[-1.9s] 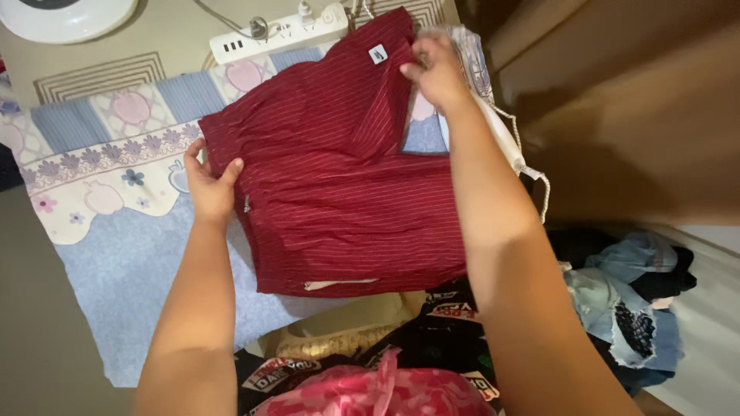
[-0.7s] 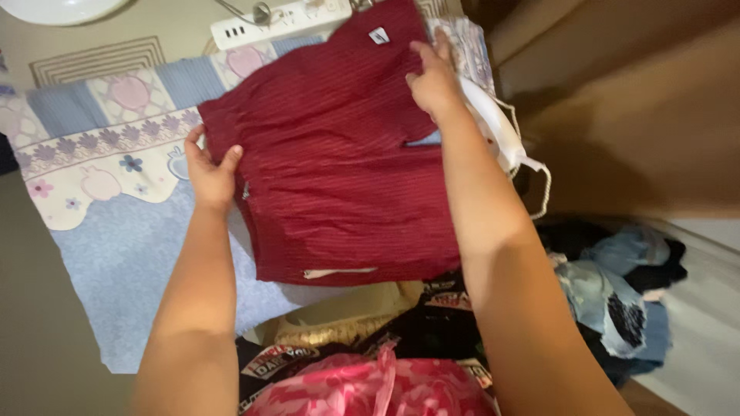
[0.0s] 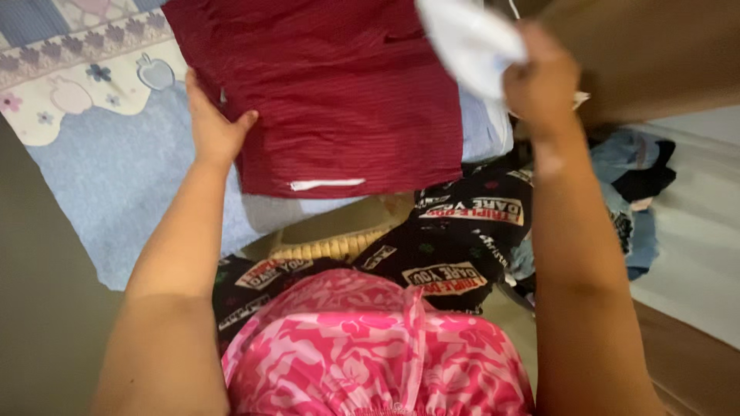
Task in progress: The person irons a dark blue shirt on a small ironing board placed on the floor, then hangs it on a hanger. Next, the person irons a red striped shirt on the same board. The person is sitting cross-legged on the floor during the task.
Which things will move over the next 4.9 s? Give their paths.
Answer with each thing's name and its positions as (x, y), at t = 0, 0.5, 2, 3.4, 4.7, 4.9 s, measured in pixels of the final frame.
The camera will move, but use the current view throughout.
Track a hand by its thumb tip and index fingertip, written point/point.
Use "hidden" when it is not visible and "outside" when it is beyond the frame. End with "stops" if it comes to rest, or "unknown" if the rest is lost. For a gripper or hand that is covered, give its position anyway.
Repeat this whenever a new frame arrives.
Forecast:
red pinstriped shorts: (330, 69) (324, 69) (327, 79) (331, 82) (341, 79) (338, 80)
white corded clothes iron: (483, 49) (424, 98) (414, 88) (333, 121) (394, 146) (384, 143)
left hand: (254, 110)/(186, 65) (246, 121)/(231, 123) (252, 135)/(236, 140) (253, 133)/(235, 139) (270, 142)/(246, 126) (264, 148)/(249, 141)
right hand: (514, 67)/(509, 31) (433, 100)/(438, 81) (420, 93)/(430, 75) (350, 130)/(356, 109) (390, 158)/(396, 138) (381, 157)/(390, 137)

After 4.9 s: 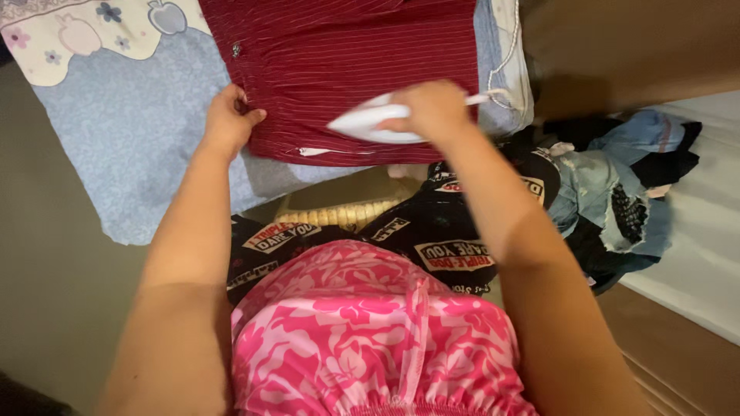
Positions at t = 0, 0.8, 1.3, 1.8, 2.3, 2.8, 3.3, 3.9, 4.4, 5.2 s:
white corded clothes iron: (387, 119) (395, 123) (354, 131) (448, 116) (390, 129) (361, 115) (450, 98) (433, 126) (348, 128) (388, 141)
right hand: (387, 133)/(398, 111) (392, 134)/(402, 113) (347, 149)/(362, 126) (439, 126)/(449, 105) (385, 139)/(397, 118) (359, 128)/(373, 108) (434, 101)/(450, 79) (422, 134)/(432, 116) (346, 145)/(356, 122) (392, 161)/(399, 139)

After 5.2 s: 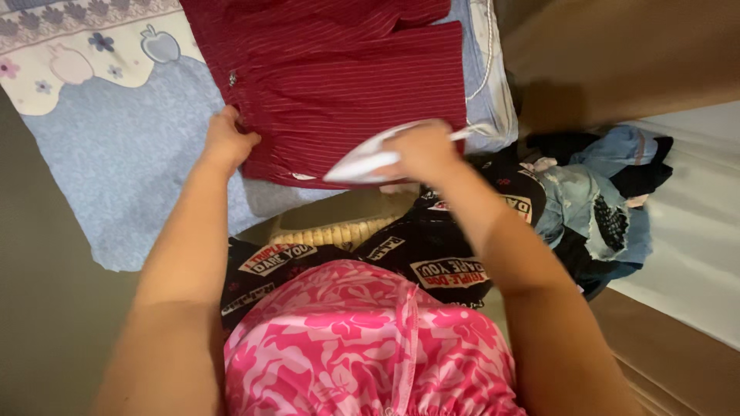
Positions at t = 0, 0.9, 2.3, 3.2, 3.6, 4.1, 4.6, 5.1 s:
white corded clothes iron: (379, 156) (432, 118) (395, 87) (432, 73) (408, 91) (443, 114) (329, 126) (450, 128)
right hand: (384, 175)/(390, 153) (420, 121)/(433, 102) (386, 90)/(407, 69) (419, 72)/(440, 48) (401, 93)/(417, 70) (433, 119)/(450, 95) (319, 134)/(335, 110) (440, 138)/(451, 118)

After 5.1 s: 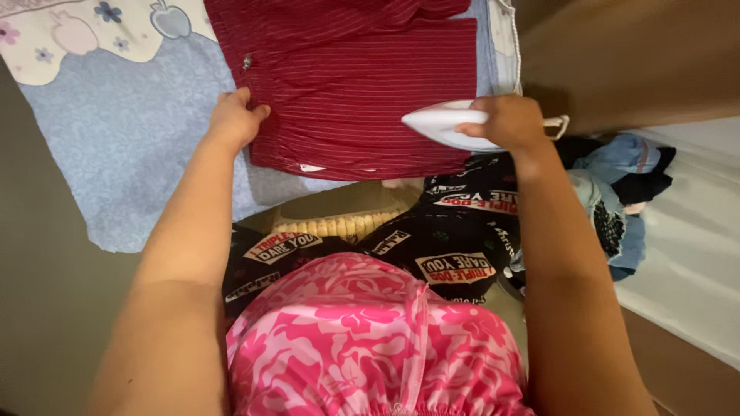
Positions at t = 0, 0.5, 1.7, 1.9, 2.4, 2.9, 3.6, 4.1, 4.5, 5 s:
white corded clothes iron: (459, 125) (369, 148) (446, 120) (368, 135) (455, 120) (359, 124) (331, 100) (449, 98) (335, 96) (465, 74)
right hand: (449, 134)/(461, 115) (368, 166)/(377, 145) (431, 120)/(454, 107) (365, 134)/(383, 130) (448, 104)/(464, 107) (350, 120)/(373, 116) (315, 88)/(346, 90) (443, 75)/(463, 80) (318, 102)/(344, 79) (451, 59)/(480, 54)

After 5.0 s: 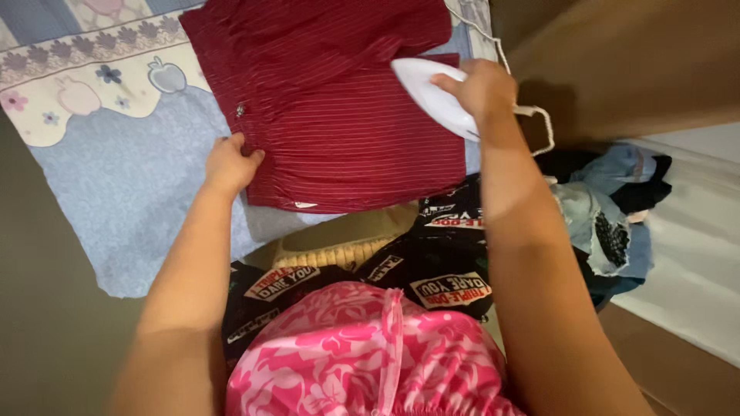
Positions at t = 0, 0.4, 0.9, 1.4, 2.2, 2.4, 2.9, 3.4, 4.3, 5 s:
red pinstriped shorts: (335, 87) (336, 89) (336, 89) (340, 93) (312, 112) (310, 110) (308, 107) (309, 104) (308, 100) (318, 103)
white corded clothes iron: (445, 97) (359, 145) (425, 142) (468, 126) (484, 108) (484, 108) (484, 108) (484, 108) (484, 108) (473, 96)
left hand: (262, 156)/(248, 150) (262, 154)/(250, 150) (262, 154)/(249, 152) (266, 156)/(246, 152) (230, 142)/(193, 121) (227, 137)/(193, 108) (214, 128)/(183, 88) (203, 54)/(172, 15) (232, 139)/(196, 97) (238, 118)/(192, 91)
right hand: (428, 86)/(456, 78) (348, 157)/(366, 138) (410, 149)/(432, 132) (462, 105)/(488, 106) (416, 90)/(417, 74) (408, 80)/(414, 57) (420, 89)/(421, 80) (406, 41)/(394, 6) (409, 99)/(409, 79) (477, 86)/(492, 62)

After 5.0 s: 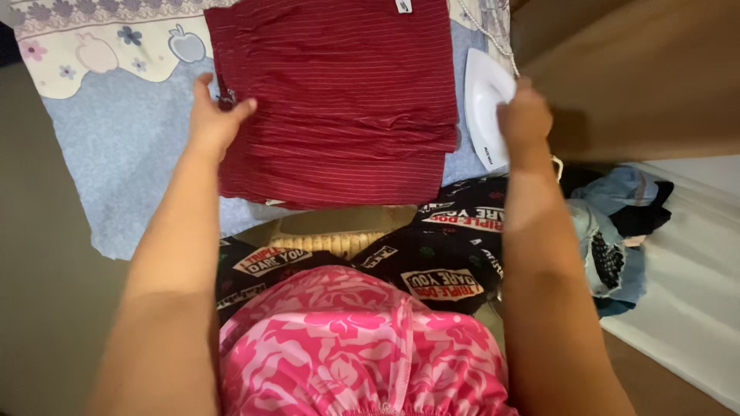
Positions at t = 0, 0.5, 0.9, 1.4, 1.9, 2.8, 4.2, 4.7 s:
red pinstriped shorts: (335, 102) (334, 99) (334, 122) (340, 101) (334, 126) (334, 102) (328, 123) (339, 110)
white corded clothes iron: (491, 110) (435, 91) (342, 93) (450, 93) (344, 102) (412, 88) (314, 75) (421, 57)
left hand: (253, 108)/(210, 77) (246, 103)/(220, 92) (249, 106)/(215, 95) (254, 119)/(218, 98) (254, 121)/(217, 100) (262, 101)/(220, 84) (244, 102)/(206, 88) (244, 104)/(204, 92)
right hand: (496, 101)/(513, 78) (436, 98)/(443, 75) (325, 90)/(342, 76) (434, 79)/(453, 69) (327, 105)/(346, 85) (398, 80)/(420, 71) (299, 83)/(314, 59) (406, 57)/(425, 33)

